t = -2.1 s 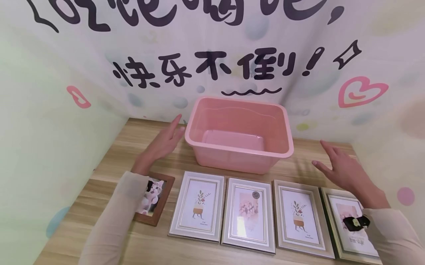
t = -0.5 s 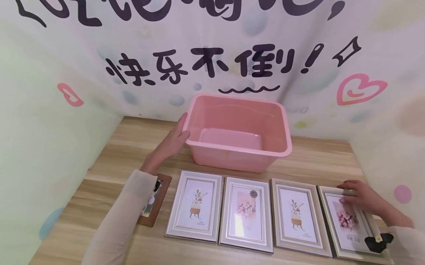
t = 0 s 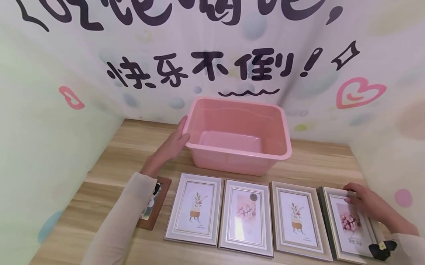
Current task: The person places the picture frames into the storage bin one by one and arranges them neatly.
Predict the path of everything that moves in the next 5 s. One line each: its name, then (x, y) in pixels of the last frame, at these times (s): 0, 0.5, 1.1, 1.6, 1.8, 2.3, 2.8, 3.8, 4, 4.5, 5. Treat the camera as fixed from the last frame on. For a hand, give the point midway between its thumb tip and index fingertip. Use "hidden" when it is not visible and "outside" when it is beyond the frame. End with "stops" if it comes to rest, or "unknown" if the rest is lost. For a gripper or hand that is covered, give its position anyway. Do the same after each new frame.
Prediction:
champagne frame with blue edge and pink flower picture: (351, 225) (360, 216) (363, 199) (362, 173) (362, 167) (355, 137) (345, 110) (296, 105) (288, 111) (278, 120) (271, 127)
right hand: (343, 196) (361, 186) (376, 175) (386, 156) (388, 143) (388, 119) (386, 93) (320, 83) (310, 89) (295, 101) (283, 111)

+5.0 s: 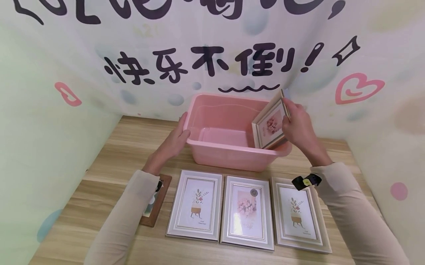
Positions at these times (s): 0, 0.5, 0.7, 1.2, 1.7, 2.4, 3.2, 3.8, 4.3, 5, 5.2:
champagne frame with blue edge and pink flower picture: (272, 123) (267, 128) (266, 130) (265, 130) (268, 131) (272, 131) stops
right hand: (284, 107) (274, 113) (273, 114) (273, 115) (275, 115) (295, 123) (294, 153) (289, 171) (288, 180) (290, 182) (292, 179)

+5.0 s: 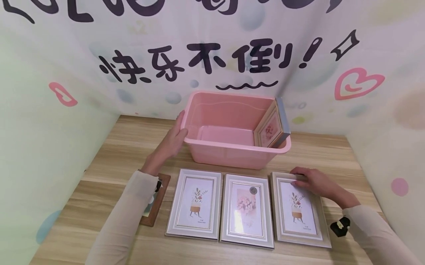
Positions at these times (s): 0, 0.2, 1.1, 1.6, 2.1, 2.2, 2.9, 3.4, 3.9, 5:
beige frame with potted plant picture: (299, 209) (299, 207) (309, 194) (311, 184) (314, 173) (315, 172) (313, 160) (310, 149) (303, 123) (284, 105)
right hand: (289, 180) (292, 176) (313, 168) (317, 163) (325, 153) (328, 151) (330, 136) (332, 123) (332, 102) (306, 81)

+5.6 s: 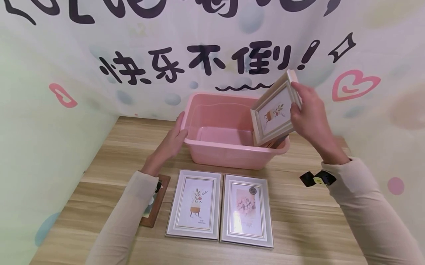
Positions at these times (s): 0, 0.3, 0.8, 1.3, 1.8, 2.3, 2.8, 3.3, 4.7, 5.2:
beige frame with potted plant picture: (276, 112) (271, 116) (265, 120) (261, 124) (256, 126) (255, 128) (257, 128) (260, 128) (263, 128) (263, 128)
right hand: (292, 92) (285, 96) (275, 104) (267, 109) (260, 117) (261, 115) (264, 116) (268, 113) (264, 154) (256, 168)

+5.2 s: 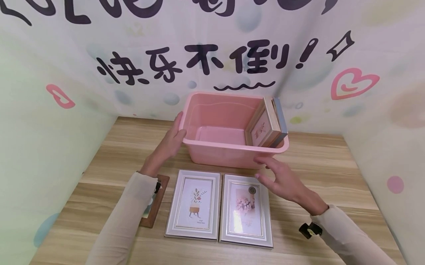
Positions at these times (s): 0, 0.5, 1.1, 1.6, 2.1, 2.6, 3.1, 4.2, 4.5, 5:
white frame with pink flower picture and round sticker: (246, 210) (246, 210) (246, 209) (247, 208) (250, 211) (252, 209) (253, 202) (265, 152) (265, 145) (266, 139)
right hand: (255, 168) (251, 176) (249, 181) (251, 180) (252, 179) (254, 180) (255, 174) (278, 135) (282, 129) (284, 120)

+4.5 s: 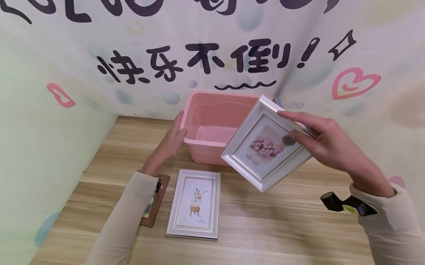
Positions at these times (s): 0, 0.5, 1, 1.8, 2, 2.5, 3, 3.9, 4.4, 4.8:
white frame with pink flower picture and round sticker: (267, 144) (268, 139) (273, 118) (269, 96) (268, 97) (263, 106) (259, 113) (250, 121) (249, 122) (248, 124)
right hand: (283, 128) (285, 120) (293, 99) (293, 75) (290, 77) (281, 87) (272, 95) (255, 109) unknown

